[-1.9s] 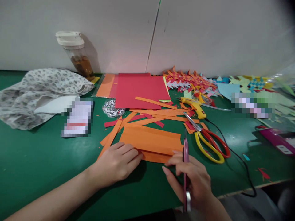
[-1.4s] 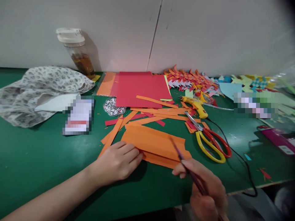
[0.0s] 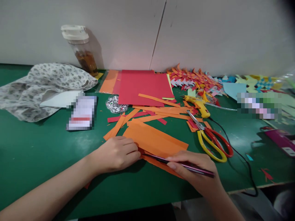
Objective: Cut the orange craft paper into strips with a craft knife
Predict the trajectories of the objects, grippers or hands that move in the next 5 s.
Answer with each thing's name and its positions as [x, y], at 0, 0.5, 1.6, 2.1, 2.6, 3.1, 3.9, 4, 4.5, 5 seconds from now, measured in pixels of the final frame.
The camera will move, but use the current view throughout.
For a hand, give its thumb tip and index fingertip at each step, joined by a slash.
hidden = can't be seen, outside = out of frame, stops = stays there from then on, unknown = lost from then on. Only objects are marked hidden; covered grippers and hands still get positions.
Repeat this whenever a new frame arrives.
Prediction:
creased orange paper sheet: [156, 146] [157, 146] [158, 146] [157, 147] [153, 147] [158, 161] [140, 155] [141, 157] [144, 161] [148, 171]
purple craft knife: [179, 164] [179, 163] [179, 164] [189, 170] [194, 175] [200, 169] [162, 152] [164, 155] [173, 185] [185, 183]
left hand: [141, 154]/[139, 155] [141, 153]/[141, 154] [148, 156]/[138, 155] [148, 156]/[138, 155] [139, 151]/[136, 150] [140, 156]/[141, 158] [126, 144]/[126, 143] [125, 142]/[126, 143] [130, 131]/[132, 135] [139, 151]/[139, 147]
right hand: [168, 163]/[168, 163] [169, 162]/[170, 164] [170, 162]/[171, 164] [180, 168]/[182, 172] [186, 171]/[186, 175] [196, 176]/[177, 162] [153, 158]/[152, 149] [154, 161]/[156, 153] [165, 201]/[165, 192] [180, 207]/[176, 192]

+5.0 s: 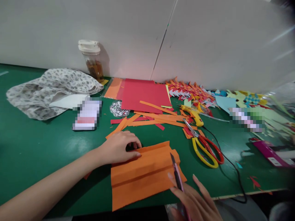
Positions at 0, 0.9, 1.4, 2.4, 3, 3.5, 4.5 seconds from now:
purple craft knife: [179, 183] [173, 155] [190, 167] [168, 148] [182, 148] [167, 147] [180, 147]
left hand: [138, 153]/[139, 149] [137, 145]/[138, 147] stops
right hand: [175, 205]/[171, 191] [167, 158]/[159, 146] [183, 167]/[170, 154] [163, 145]/[165, 152] [176, 145]/[178, 152] [161, 144]/[164, 151] [172, 143]/[174, 150]

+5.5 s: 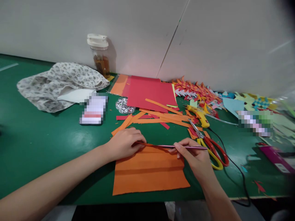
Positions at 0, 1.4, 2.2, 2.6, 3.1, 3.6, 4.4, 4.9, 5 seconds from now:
creased orange paper sheet: [149, 167] [160, 164] [160, 165] [159, 165] [161, 165] [160, 166] [165, 161] [165, 164] [164, 164]
purple craft knife: [180, 147] [176, 149] [198, 146] [170, 144] [195, 146] [172, 143] [191, 147] [171, 146] [170, 144]
left hand: [143, 144]/[144, 145] [139, 144]/[145, 145] [138, 145]/[145, 145] [138, 145]/[146, 145] [137, 145]/[145, 144] [138, 146]/[145, 144] stops
right hand: [175, 143]/[176, 149] [170, 144]/[171, 152] [190, 140]/[190, 146] [164, 140]/[167, 147] [188, 141]/[188, 147] [167, 140]/[170, 146] [185, 144]/[185, 149] [164, 142]/[166, 149] [163, 142]/[165, 148]

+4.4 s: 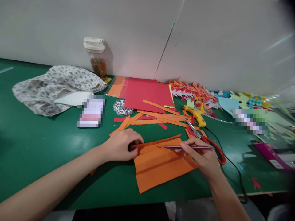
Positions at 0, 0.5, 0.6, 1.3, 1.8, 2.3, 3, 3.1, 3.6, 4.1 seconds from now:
purple craft knife: [188, 147] [168, 146] [167, 145] [168, 146] [197, 140] [182, 144] [187, 146] [190, 146] [198, 146] [164, 142]
right hand: [182, 144]/[182, 149] [161, 143]/[163, 149] [160, 142]/[163, 148] [162, 144]/[164, 149] [188, 137]/[189, 141] [176, 141]/[177, 145] [181, 143]/[182, 148] [183, 142]/[184, 148] [189, 142]/[189, 147] [157, 140]/[161, 146]

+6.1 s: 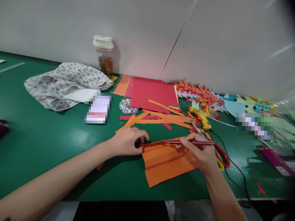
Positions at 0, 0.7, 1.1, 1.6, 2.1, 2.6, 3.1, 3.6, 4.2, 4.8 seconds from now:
purple craft knife: [189, 142] [180, 145] [169, 143] [183, 140] [169, 143] [179, 144] [173, 143] [177, 160] [175, 163] [163, 178]
left hand: [139, 147]/[147, 142] [138, 147]/[147, 142] [138, 147]/[147, 142] [138, 147]/[147, 143] [138, 148]/[146, 143] [138, 147]/[147, 142] [138, 147]/[147, 142] [146, 145]/[143, 145] [146, 145]/[139, 145] [142, 145]/[141, 146]
right hand: [181, 139]/[182, 145] [175, 141]/[176, 148] [163, 140]/[167, 146] [176, 137]/[179, 142] [163, 140]/[166, 145] [174, 140]/[177, 145] [169, 140]/[172, 145] [172, 155]/[172, 162] [171, 159]/[173, 165] [158, 172]/[158, 175]

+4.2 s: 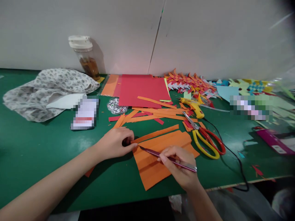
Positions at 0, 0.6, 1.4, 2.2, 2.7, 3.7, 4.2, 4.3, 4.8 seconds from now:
purple craft knife: [166, 158] [153, 175] [158, 137] [157, 137] [145, 133] [159, 136] [158, 136] [157, 136] [148, 137]
left hand: [137, 143]/[130, 145] [132, 144]/[132, 145] [129, 146]/[129, 147] [130, 146]/[129, 147] [123, 144]/[131, 144] [127, 144]/[130, 146] stops
right hand: [161, 154]/[164, 160] [148, 170]/[146, 173] [152, 133]/[153, 142] [151, 134]/[152, 143] [137, 134]/[143, 141] [146, 134]/[151, 140] [145, 134]/[150, 140] [145, 134]/[150, 140] [137, 139]/[142, 144]

